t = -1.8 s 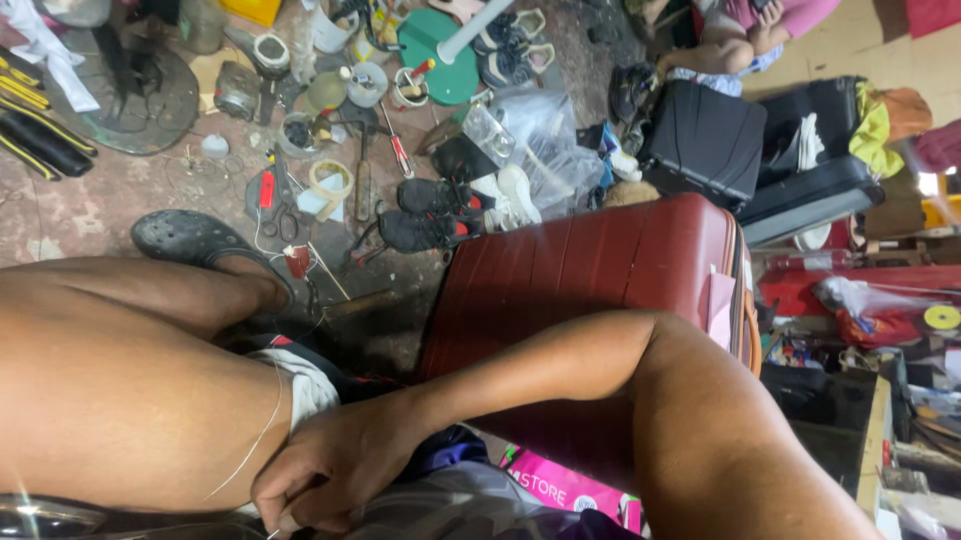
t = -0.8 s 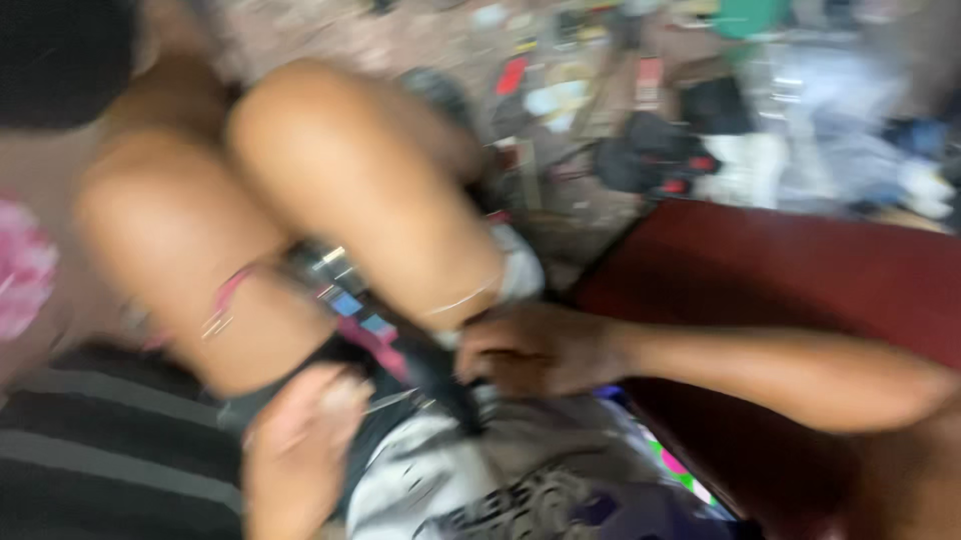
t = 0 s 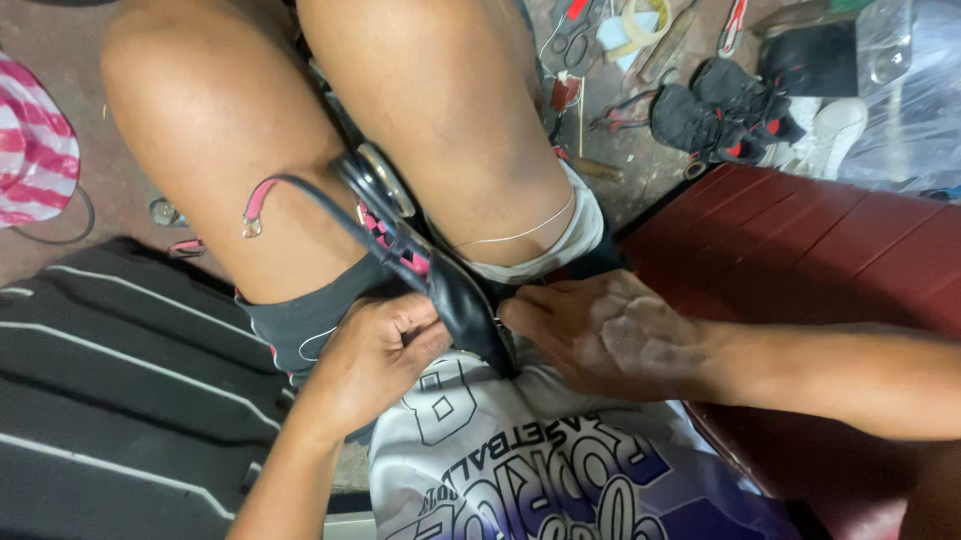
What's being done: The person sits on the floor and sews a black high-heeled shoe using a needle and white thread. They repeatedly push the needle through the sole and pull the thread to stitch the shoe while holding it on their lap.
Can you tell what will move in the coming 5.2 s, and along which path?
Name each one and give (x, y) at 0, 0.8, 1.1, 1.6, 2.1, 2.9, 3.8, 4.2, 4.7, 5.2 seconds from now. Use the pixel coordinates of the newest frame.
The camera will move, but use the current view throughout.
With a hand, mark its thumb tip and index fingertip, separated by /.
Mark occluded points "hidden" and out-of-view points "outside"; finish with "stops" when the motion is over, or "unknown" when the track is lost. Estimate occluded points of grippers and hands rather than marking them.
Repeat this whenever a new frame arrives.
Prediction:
black slingback heeled shoe: (432, 273) (443, 273) (444, 266) (430, 265) (434, 267) (362, 258) (296, 244) (310, 247) (401, 286) (426, 268)
stitching needle awl: (500, 320) (511, 308) (516, 303) (538, 323) (506, 338) hidden hidden hidden hidden (523, 323)
white thread: (518, 235) (515, 245) (510, 241) (514, 312) (488, 333) hidden (427, 250) (433, 257) (488, 309) (513, 312)
left hand: (445, 333)/(429, 332) (454, 334)/(457, 326) (472, 335)/(453, 327) (505, 362)/(478, 320) (471, 342)/(466, 327) (434, 310)/(443, 249) (331, 243)/(349, 228) (335, 244)/(350, 233) (366, 325)/(350, 293) (430, 326)/(428, 319)
right hand: (545, 344)/(535, 328) (517, 328)/(565, 303) (534, 313)/(569, 287) (552, 333)/(595, 305) (521, 351)/(503, 309) (467, 366)/(462, 358) (588, 224)/(567, 189) (475, 357)/(430, 311) (499, 355)/(468, 288) (488, 375)/(468, 273)

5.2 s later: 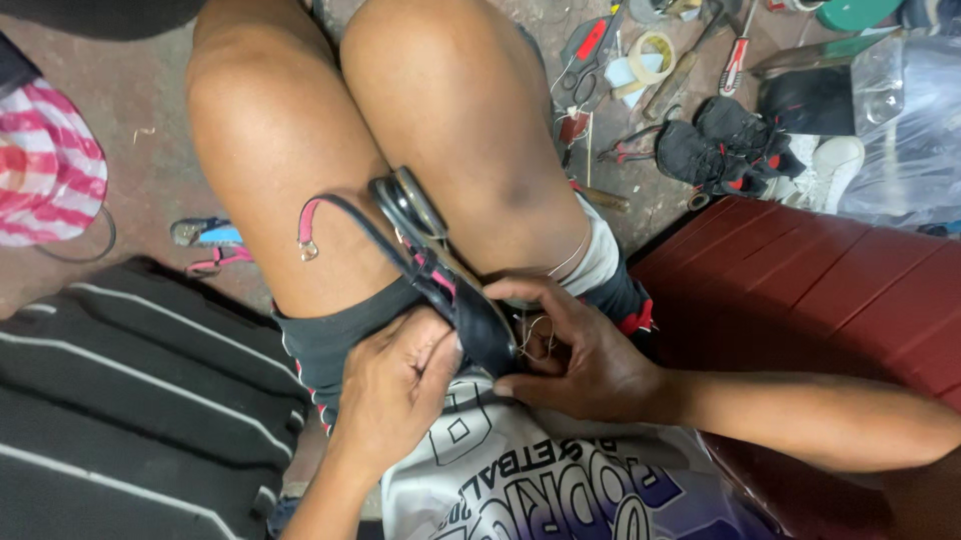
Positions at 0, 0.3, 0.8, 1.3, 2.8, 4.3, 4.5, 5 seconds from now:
black slingback heeled shoe: (451, 285) (483, 286) (468, 283) (470, 286) (452, 292) (468, 302) (458, 310) (445, 305)
stitching needle awl: (541, 345) (561, 333) (551, 336) (555, 339) (521, 346) hidden (499, 382) (494, 374)
white thread: (532, 333) (459, 331) (546, 328) (544, 334) (519, 333) (511, 258) stops
left hand: (450, 341)/(449, 334) (411, 340)/(424, 317) (463, 332)/(429, 356) (469, 353)/(430, 373) (446, 345)/(407, 362) (469, 362)/(478, 326) (458, 374)/(467, 325) (463, 370)/(464, 343)
right hand: (504, 394)/(491, 292) (531, 384)/(518, 294) (516, 383)/(502, 291) (518, 387)/(499, 292) (531, 354)/(569, 340) (584, 294)/(551, 281) (567, 383)/(517, 362) (559, 383)/(505, 361)

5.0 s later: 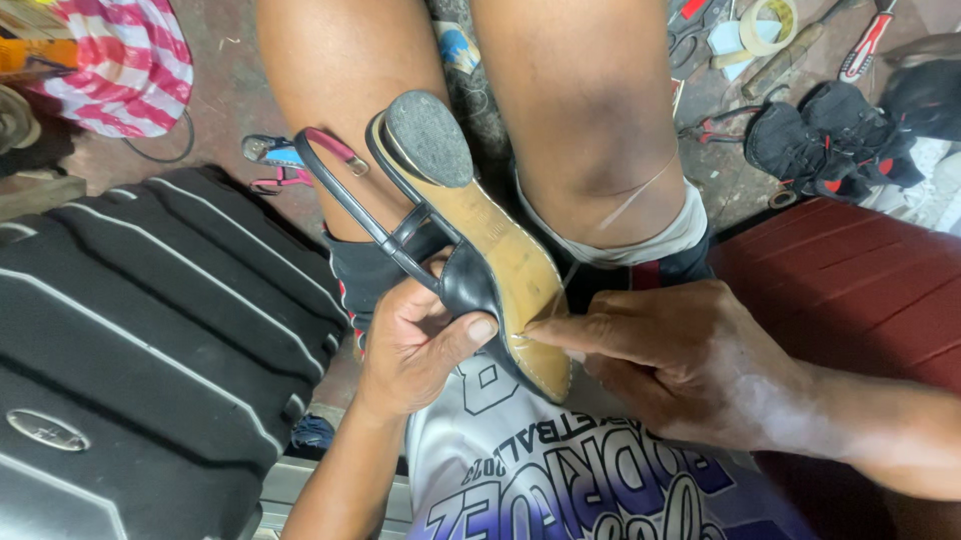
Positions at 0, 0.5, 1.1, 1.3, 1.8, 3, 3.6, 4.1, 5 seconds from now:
black slingback heeled shoe: (480, 255) (496, 252) (509, 246) (509, 241) (517, 239) (512, 249) (520, 250) (519, 248) (509, 240)
stitching needle awl: (522, 333) (547, 302) (555, 295) hidden hidden hidden hidden (588, 290) hidden
white thread: (616, 213) (616, 213) (616, 213) (616, 213) (497, 251) (447, 264) (469, 246) (596, 207) (576, 304)
left hand: (489, 325)/(494, 298) (497, 308)/(502, 288) (516, 313)/(526, 277) (518, 305)/(528, 273) (451, 290)/(454, 284) (505, 305)/(513, 292) (512, 302)/(518, 289) (531, 316)/(513, 301) (538, 323)/(553, 278)
right hand: (591, 354)/(537, 321) (609, 315)/(559, 292) (587, 304)/(559, 283) (588, 312)/(557, 285) (589, 293)/(583, 279) (599, 326)/(571, 303) (588, 318)/(609, 304) (617, 288)/(649, 274) (577, 344)/(573, 305)

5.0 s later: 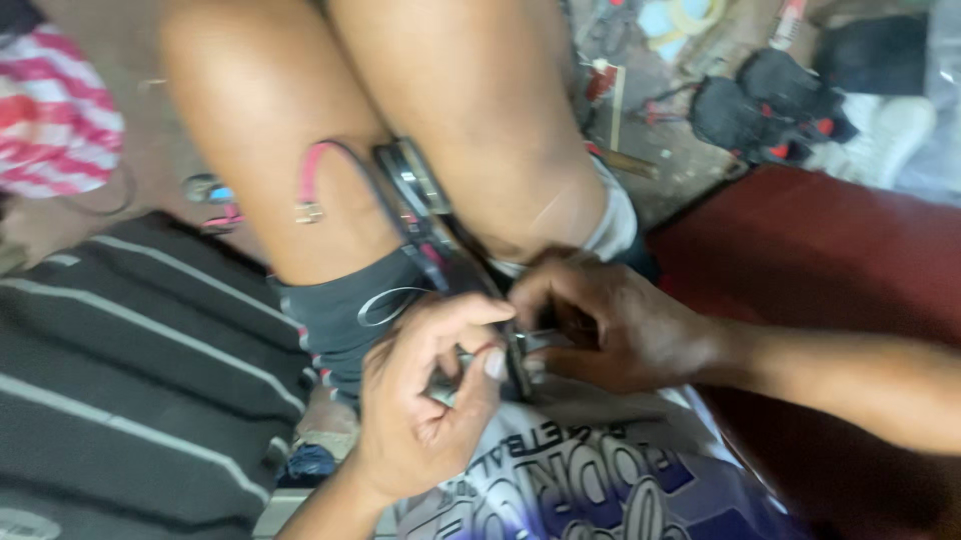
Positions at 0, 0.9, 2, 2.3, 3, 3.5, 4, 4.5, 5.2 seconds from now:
black slingback heeled shoe: (458, 270) (489, 235) (459, 246) (473, 269) (471, 261) (467, 266) stops
stitching needle awl: hidden hidden hidden (561, 315) (543, 306) (550, 308) (540, 318) (552, 225) (550, 268)
white thread: (518, 333) (594, 237) (525, 308) (548, 297) (413, 324) (533, 300) (524, 309) (550, 227) (574, 198)
left hand: (494, 349)/(499, 307) (607, 344)/(568, 211) (522, 351)/(502, 239) (442, 313)/(445, 286) (315, 320)/(311, 352) (476, 314)/(467, 306) (462, 306)/(428, 330) (484, 327)/(473, 312) (489, 311)/(479, 297)
right hand: (542, 359)/(533, 320) (590, 256)/(581, 233) (557, 317)/(519, 281) (570, 348)/(530, 258) (511, 352)/(489, 268) (568, 370)/(530, 232) (529, 351)/(553, 305) (537, 257)/(542, 295) (559, 235)/(544, 281)

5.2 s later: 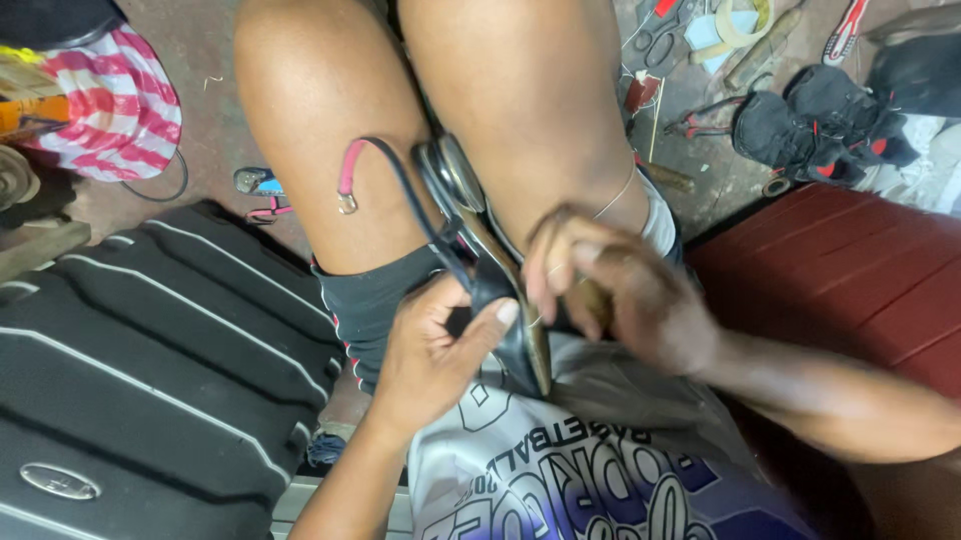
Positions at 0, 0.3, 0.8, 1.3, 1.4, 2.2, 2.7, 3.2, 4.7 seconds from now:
black slingback heeled shoe: (488, 270) (466, 278) (456, 280) (480, 274) (489, 271) (507, 258) (491, 256) (508, 265) (479, 280)
stitching needle awl: (578, 278) (548, 307) (502, 351) (532, 320) (534, 301) hidden hidden hidden hidden
white thread: (608, 207) (547, 189) (547, 189) (547, 189) (547, 189) (547, 189) (547, 189) (424, 311) (533, 211)
left hand: (511, 315)/(502, 301) (471, 339)/(473, 320) (467, 347)/(469, 323) (478, 338)/(479, 319) (486, 323)/(492, 302) (511, 313)/(512, 285) (495, 311)/(498, 283) (380, 313)/(365, 283) (466, 333)/(476, 317)
right hand: (590, 244)/(571, 290) (640, 256)/(598, 250) (564, 372)/(516, 338) (593, 330)/(540, 305) (596, 310)/(550, 289) (576, 299)/(541, 287) (560, 308)/(558, 298) (576, 303)/(561, 291) (556, 340)/(553, 319)

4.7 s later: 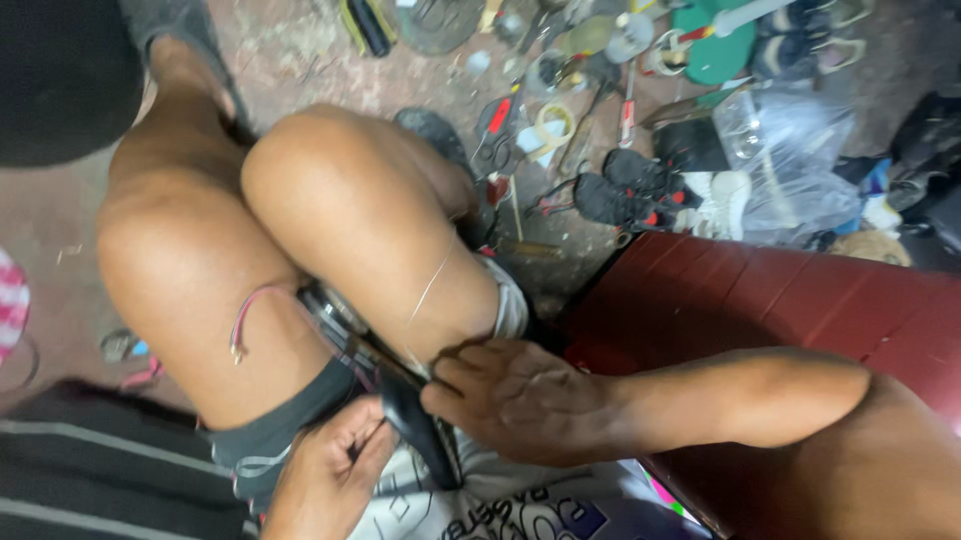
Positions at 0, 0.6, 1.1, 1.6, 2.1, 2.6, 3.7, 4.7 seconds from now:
black slingback heeled shoe: (387, 382) (387, 376) (364, 373) (363, 371) (339, 388) (356, 384) (388, 355) (384, 362)
stitching needle awl: hidden hidden (471, 377) (436, 414) (391, 428) hidden (453, 376) (445, 384)
white thread: (420, 307) (423, 293) (436, 394) (409, 411) (377, 439) (425, 349) (427, 369) (413, 382)
left hand: (390, 434)/(398, 415) (414, 414)/(390, 415) (446, 425)/(411, 392) (353, 424)/(334, 384) (398, 450)/(335, 364) (427, 443)/(349, 342) (351, 422)/(331, 473) (380, 397)/(359, 446)
right hand: (465, 424)/(457, 405) (458, 393)/(500, 359) (481, 383)/(512, 356) (429, 439)/(421, 394) (382, 440)/(397, 427) unknown

